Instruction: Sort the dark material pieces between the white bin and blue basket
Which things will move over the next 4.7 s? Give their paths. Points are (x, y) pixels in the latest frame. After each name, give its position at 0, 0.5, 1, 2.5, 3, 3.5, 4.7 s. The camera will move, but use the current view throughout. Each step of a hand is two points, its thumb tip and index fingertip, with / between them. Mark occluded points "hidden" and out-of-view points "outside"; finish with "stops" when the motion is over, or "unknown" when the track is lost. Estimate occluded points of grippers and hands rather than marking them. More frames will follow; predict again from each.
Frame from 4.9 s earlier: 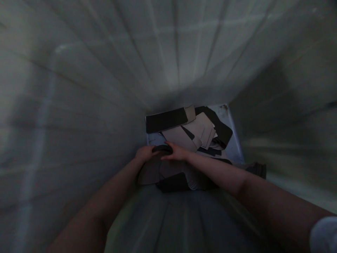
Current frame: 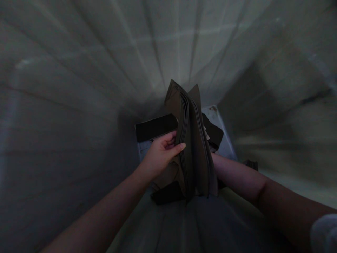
large stack of dark olive material pieces: (190, 144) (188, 141) (161, 159) (149, 167) (158, 159) (163, 147) (166, 154)
left hand: (186, 145)/(186, 132) (182, 146)/(191, 136) (172, 139)/(168, 139) unknown

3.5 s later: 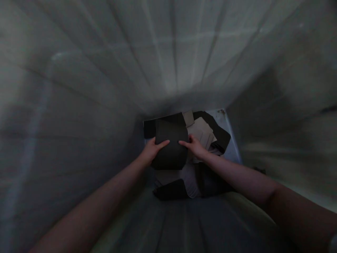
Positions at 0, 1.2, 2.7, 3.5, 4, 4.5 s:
large stack of dark olive material pieces: (171, 144) (173, 152) (201, 149) (176, 133) hidden hidden
left hand: (168, 140)/(167, 137) (173, 143)/(174, 143) (196, 147)/(199, 142) (174, 143)/(175, 113) unknown
right hand: (181, 140)/(184, 139) (177, 155)/(170, 150) unknown

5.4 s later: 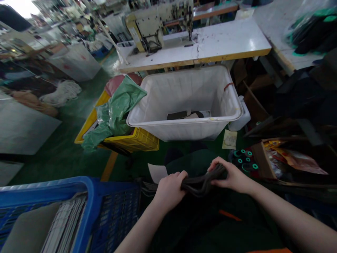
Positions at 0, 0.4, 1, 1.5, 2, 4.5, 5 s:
large stack of dark olive material pieces: (192, 186) (194, 185) (186, 177) (189, 176) hidden hidden hidden
left hand: (186, 185)/(185, 180) (190, 191)/(197, 181) (157, 192)/(154, 188) (168, 194)/(161, 184) unknown
right hand: (217, 181)/(214, 164) (216, 191)/(206, 164) (216, 173)/(215, 164) (217, 171)/(213, 161) outside unknown

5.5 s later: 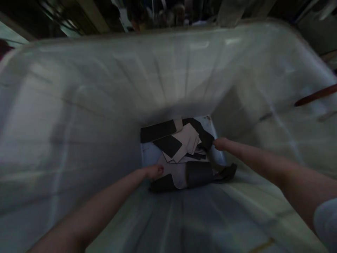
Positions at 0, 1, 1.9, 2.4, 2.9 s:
small stack of dark pieces with pale backs: (199, 174) (198, 174) (172, 145) (165, 157) (161, 167)
left hand: (166, 172)/(164, 171) (189, 181)/(187, 184) (160, 144)/(162, 142) unknown
right hand: (211, 147)/(213, 146) (201, 167)/(206, 168) (186, 138)/(179, 137) (187, 144)/(182, 137) (177, 152)/(173, 148)

